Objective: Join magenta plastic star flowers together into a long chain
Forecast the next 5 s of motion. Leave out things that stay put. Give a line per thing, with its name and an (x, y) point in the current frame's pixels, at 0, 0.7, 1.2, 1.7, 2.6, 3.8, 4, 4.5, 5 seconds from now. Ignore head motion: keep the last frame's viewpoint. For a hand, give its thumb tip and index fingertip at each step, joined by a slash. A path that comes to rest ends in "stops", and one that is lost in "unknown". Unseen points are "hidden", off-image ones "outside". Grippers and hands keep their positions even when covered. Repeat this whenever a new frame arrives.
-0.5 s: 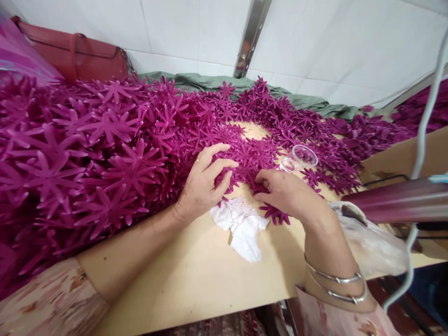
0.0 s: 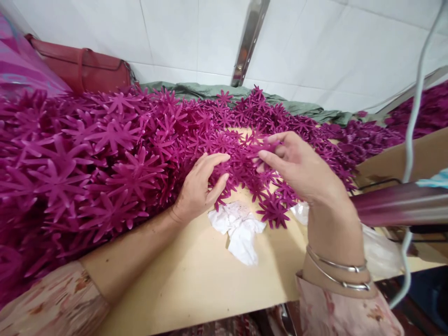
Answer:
magenta plastic star flower: (258, 149) (216, 155) (215, 162) (221, 168) (224, 164) (219, 166) stops
left hand: (226, 175)/(230, 158) (211, 160)/(205, 145) (214, 159)/(206, 148) (217, 163)/(220, 165) (219, 164)/(213, 154) (216, 161)/(215, 161) stops
right hand: (256, 155)/(260, 148) (217, 169)/(221, 136) (214, 171)/(213, 158) (214, 169)/(220, 176) (235, 165)/(220, 158) (231, 160)/(228, 158) (232, 157)/(229, 160) (235, 157)/(238, 173) (217, 170)/(213, 165)

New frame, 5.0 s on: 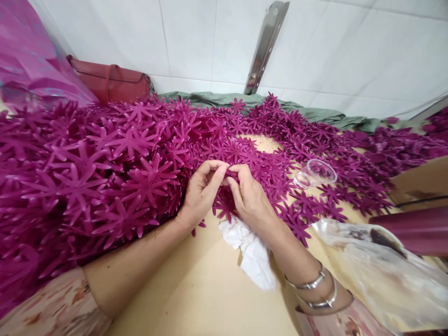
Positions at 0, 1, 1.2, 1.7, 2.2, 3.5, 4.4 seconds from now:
left hand: (228, 167)/(229, 168) (233, 170)/(230, 167) (234, 171)/(231, 170) (239, 178)/(234, 173) (238, 177)/(235, 173) (226, 165)/(221, 170) (227, 167)/(220, 173)
right hand: (230, 178)/(226, 173) (237, 173)/(247, 153) (238, 172)/(241, 162) (243, 170)/(237, 169) (242, 171)/(240, 175) (259, 163)/(259, 157) (252, 164)/(251, 168)

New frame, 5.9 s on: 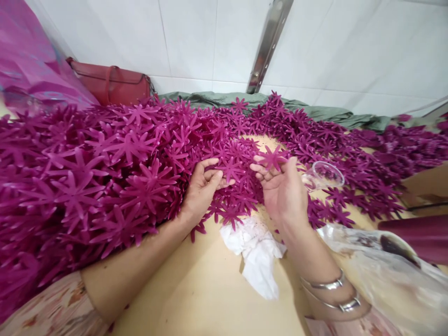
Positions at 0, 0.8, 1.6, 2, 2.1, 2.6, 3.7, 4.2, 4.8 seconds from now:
magenta plastic star flower: (228, 169) (235, 172) (238, 172) (233, 170) (234, 170) (236, 176) (223, 166) (223, 166) (231, 173)
magenta plastic star flower: hidden hidden hidden hidden hidden hidden (264, 160) (253, 170) (256, 171)
left hand: (228, 170)/(219, 161) (229, 172)/(228, 167) (236, 179)/(229, 164) (232, 178)/(224, 163) (235, 180)/(228, 167) (241, 180)/(237, 179) (227, 170)/(218, 175) (226, 174)/(215, 171) (230, 172)/(230, 167)
right hand: (296, 152)/(274, 157) (266, 164)/(268, 152) (253, 171)/(249, 173) (260, 167)/(261, 157) (245, 173)/(245, 165) (241, 176)/(238, 180) (296, 152)/(265, 159) (254, 166)/(258, 173) (251, 167)/(258, 173)

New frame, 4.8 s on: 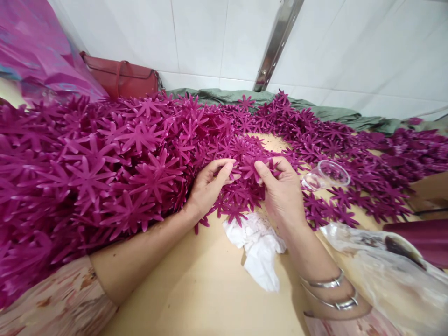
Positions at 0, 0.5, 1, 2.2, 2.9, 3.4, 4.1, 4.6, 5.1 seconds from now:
magenta plastic star flower: (260, 166) (272, 160) (267, 166) hidden hidden hidden hidden hidden hidden
left hand: (235, 167)/(234, 162) (235, 170)/(234, 173) (234, 169)/(236, 169) (241, 171)/(237, 165) (240, 165)/(233, 173) (228, 159)/(221, 169) (231, 163)/(223, 164) (241, 170)/(233, 177) (241, 170)/(235, 177)
right hand: (256, 162)/(262, 168) (277, 156)/(276, 156) (263, 164)/(261, 164) (247, 173)/(241, 176) (245, 174)/(239, 177) (267, 163)/(272, 163) (266, 164)/(280, 152) (241, 173)/(241, 171) (242, 174)/(239, 171)

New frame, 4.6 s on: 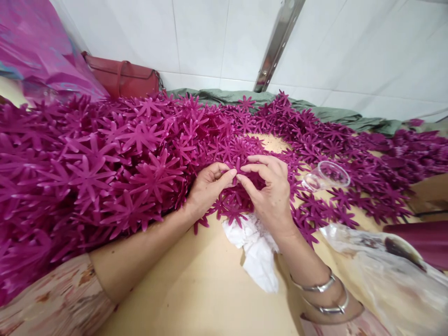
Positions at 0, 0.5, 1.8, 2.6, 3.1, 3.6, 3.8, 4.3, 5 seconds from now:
magenta plastic star flower: (237, 171) (237, 171) (233, 164) (238, 172) (238, 172) (238, 169) (232, 163) (231, 162) (238, 171)
left hand: (241, 170)/(233, 177) (241, 170)/(234, 177) (232, 161)/(226, 169) (242, 171)/(237, 174) (242, 170)/(236, 177) (238, 167)/(232, 172) (231, 161)/(225, 169) (231, 160)/(223, 168) (241, 171)/(237, 176)
right hand: (241, 173)/(241, 171) (242, 174)/(239, 171) (267, 164)/(273, 163) (243, 172)/(242, 172) (243, 173)/(242, 178) (251, 170)/(249, 173) (276, 161)/(278, 163) (271, 161)/(271, 160) (244, 173)/(241, 173)

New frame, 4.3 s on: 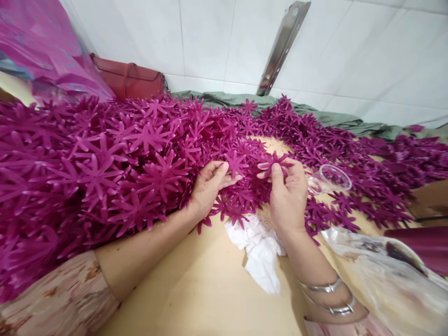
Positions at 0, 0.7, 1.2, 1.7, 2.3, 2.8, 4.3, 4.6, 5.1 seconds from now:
magenta plastic star flower: (234, 164) (241, 173) (241, 170) (233, 164) (234, 164) (232, 166) (228, 157) (232, 170) hidden
magenta plastic star flower: hidden hidden hidden hidden hidden hidden (238, 188) (247, 173) (240, 171)
left hand: (235, 162)/(227, 169) (244, 173)/(240, 178) (242, 169)/(235, 175) (233, 162)/(225, 169) (234, 162)/(227, 167) (241, 173)/(230, 164) (229, 163)/(226, 151) (245, 172)/(241, 164) (245, 171)/(239, 175)
right hand: (274, 164)/(274, 162) (248, 175)/(244, 175) (253, 173)/(250, 176) (302, 157)/(280, 165) (272, 160)/(273, 171) (239, 180)/(250, 186) (237, 182)/(233, 180) (260, 171)/(255, 165) (245, 175)/(246, 171)

